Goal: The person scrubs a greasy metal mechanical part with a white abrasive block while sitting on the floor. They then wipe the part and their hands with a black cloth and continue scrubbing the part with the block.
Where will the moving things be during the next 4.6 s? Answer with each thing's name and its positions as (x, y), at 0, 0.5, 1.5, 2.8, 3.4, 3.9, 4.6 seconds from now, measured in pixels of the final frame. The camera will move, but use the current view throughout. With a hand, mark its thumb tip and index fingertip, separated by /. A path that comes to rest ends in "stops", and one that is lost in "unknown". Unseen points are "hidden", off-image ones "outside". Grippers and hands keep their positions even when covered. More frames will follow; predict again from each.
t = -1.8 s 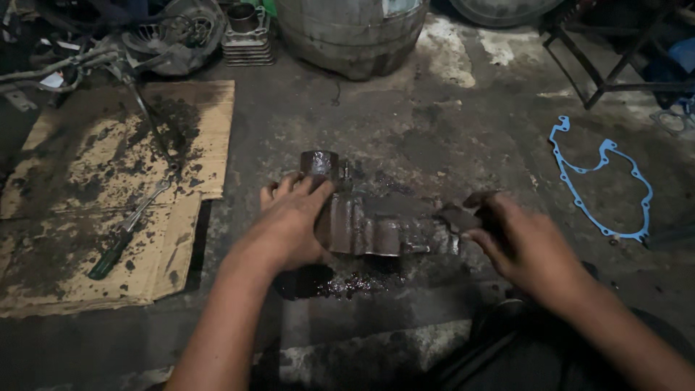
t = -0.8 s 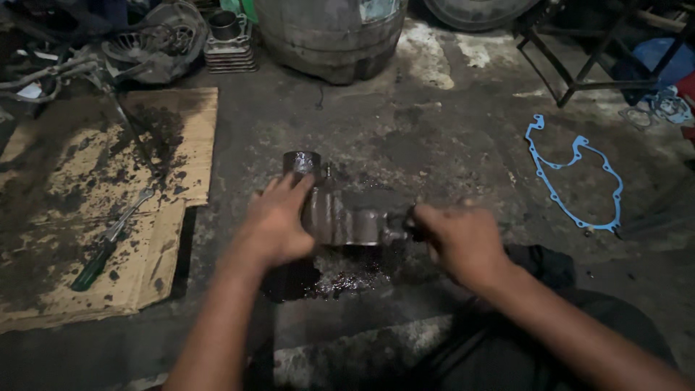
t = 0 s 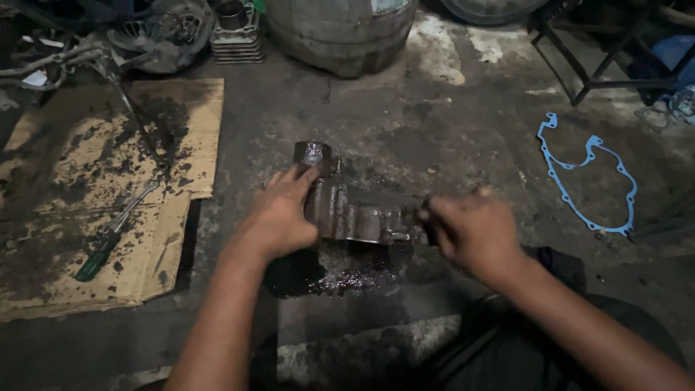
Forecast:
flat metal scraper blade: (424, 214) (439, 197) (417, 222) (434, 224) (450, 221) (447, 217) (441, 228)
left hand: (308, 227)/(312, 167) (309, 220)/(314, 163) (310, 221)/(310, 164) (345, 188)/(314, 161) (343, 188)/(315, 159) stops
right hand: (434, 220)/(440, 216) (455, 201)/(456, 202) (421, 235)/(430, 224) (452, 239)/(448, 223) (460, 240)/(459, 228) (461, 243)/(457, 218) (452, 246)/(450, 231)

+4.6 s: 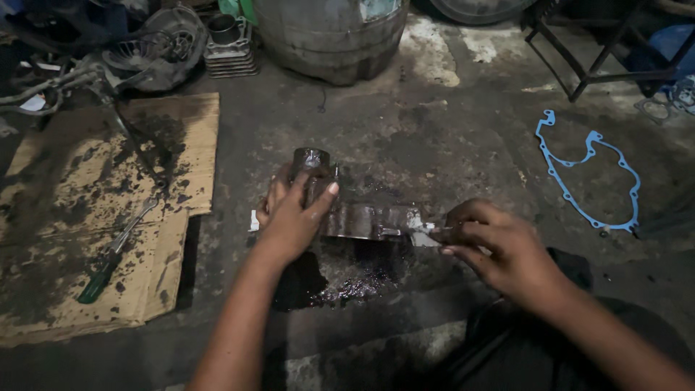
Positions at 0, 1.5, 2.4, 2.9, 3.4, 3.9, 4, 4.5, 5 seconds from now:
flat metal scraper blade: (437, 236) (435, 243) (432, 236) (431, 236) (434, 242) (435, 241) (432, 230) (438, 222) (430, 230)
left hand: (334, 192)/(314, 170) (337, 197)/(307, 162) (332, 194)/(302, 162) (332, 194)/(302, 161) (331, 195)/(307, 160) (333, 195)/(307, 157) (333, 195)/(304, 162) (333, 198)/(307, 169) (335, 201)/(307, 168)
right hand: (449, 254)/(447, 238) (443, 252)/(448, 245) (438, 250)/(452, 243) (438, 248)/(454, 246) (436, 254)/(443, 248) (437, 253)/(444, 246) (442, 239)/(444, 231) (441, 229)/(451, 226) (439, 239)/(440, 232)

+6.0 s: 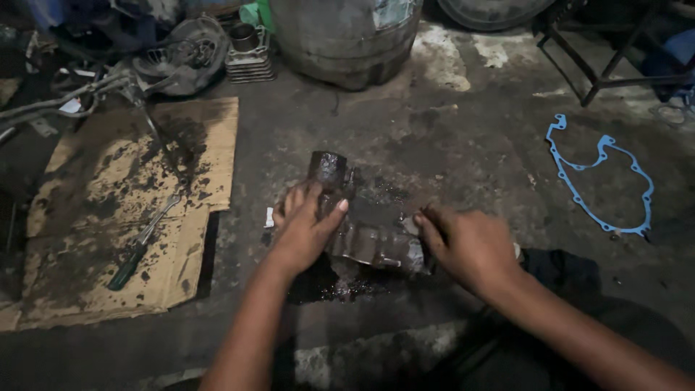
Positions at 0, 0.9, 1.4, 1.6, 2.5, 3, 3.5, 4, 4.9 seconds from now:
flat metal scraper blade: (416, 224) (437, 207) (414, 239) (425, 214) (443, 213) (444, 220) (435, 233) (441, 224) (451, 227)
right hand: (420, 222)/(427, 220) (440, 205)/(445, 206) (414, 229)/(421, 224) (439, 212)/(449, 213) (477, 242)/(467, 222) (464, 232)/(452, 209) (456, 248)/(453, 231) (467, 254)/(463, 228) (474, 253)/(478, 242)

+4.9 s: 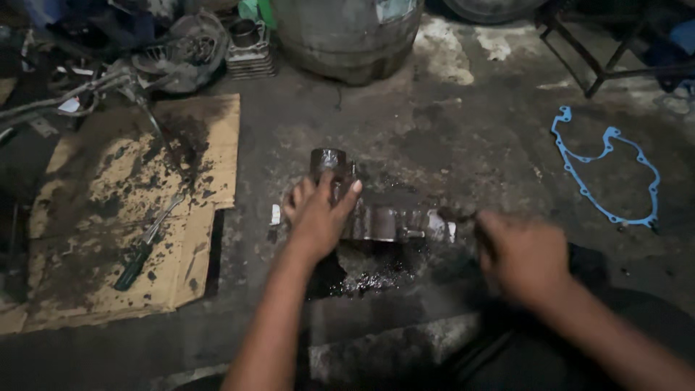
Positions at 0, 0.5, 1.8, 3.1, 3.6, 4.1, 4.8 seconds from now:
flat metal scraper blade: (460, 217) (460, 226) (473, 220) (478, 207) (497, 195) (494, 190) (567, 192)
right hand: (484, 243)/(488, 232) (461, 253)/(452, 218) (480, 225)/(471, 220) (485, 207)/(476, 216) (504, 199)/(503, 188) (499, 199)/(495, 190) (566, 190)/(538, 181)

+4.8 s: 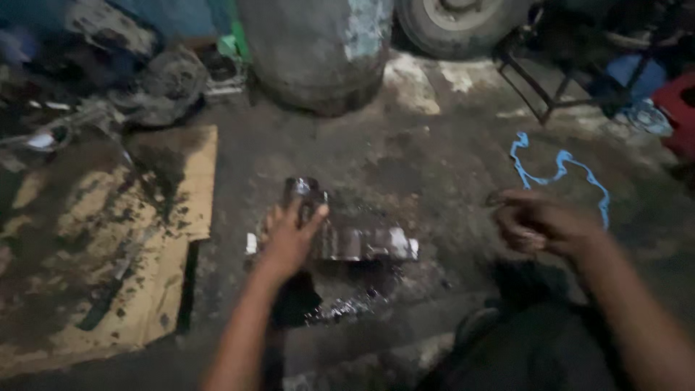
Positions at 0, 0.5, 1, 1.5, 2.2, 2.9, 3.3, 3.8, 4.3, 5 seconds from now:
greasy metal engine cover: (343, 237) (339, 253) (331, 257) (333, 250) (320, 256) (336, 261) (355, 279) (396, 296) (356, 317) (356, 317)
flat metal scraper blade: (508, 215) (465, 231) (449, 235) (448, 207) (352, 251) (467, 230) hidden hidden hidden hidden
left hand: (325, 211)/(297, 194) (322, 216)/(294, 197) (321, 219)/(294, 202) (332, 219)/(295, 207) (343, 220)/(304, 214) (333, 223)/(306, 219) (357, 250)/(309, 230) (404, 304)/(358, 267) (310, 271)/(236, 260) (157, 285)/(209, 222)
right hand: (506, 213)/(484, 207) (449, 230)/(455, 223) (439, 236)/(443, 229) (452, 215)/(449, 199) (377, 265)/(365, 242) (471, 210)/(461, 218) (430, 206)/(429, 236) (425, 238)/(424, 256) (421, 221)/(433, 217) (458, 221)/(454, 210)

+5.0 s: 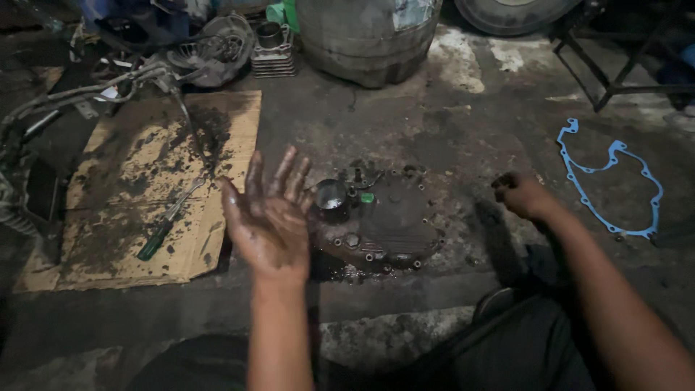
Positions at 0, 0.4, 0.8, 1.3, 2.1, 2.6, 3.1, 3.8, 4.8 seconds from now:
black cloth: (548, 264) (548, 264) (573, 262) (570, 185) (535, 262) (513, 226) (301, 279) (679, 273) (605, 246)
left hand: (218, 186)/(260, 151) (189, 209)/(259, 142) (127, 204)/(192, 119) (229, 182)/(324, 134) (457, 230)/(444, 187) (447, 198)/(421, 178) (439, 187)/(428, 173) (563, 307)/(542, 274) (409, 223)/(428, 123)
right hand: (495, 193)/(492, 183) (546, 198)/(564, 177) (584, 189)/(604, 169) (586, 191)/(580, 171) (505, 194)/(478, 200) (532, 170)/(528, 176) (495, 223)/(474, 219) (567, 197)/(540, 195) (512, 187)/(476, 179)

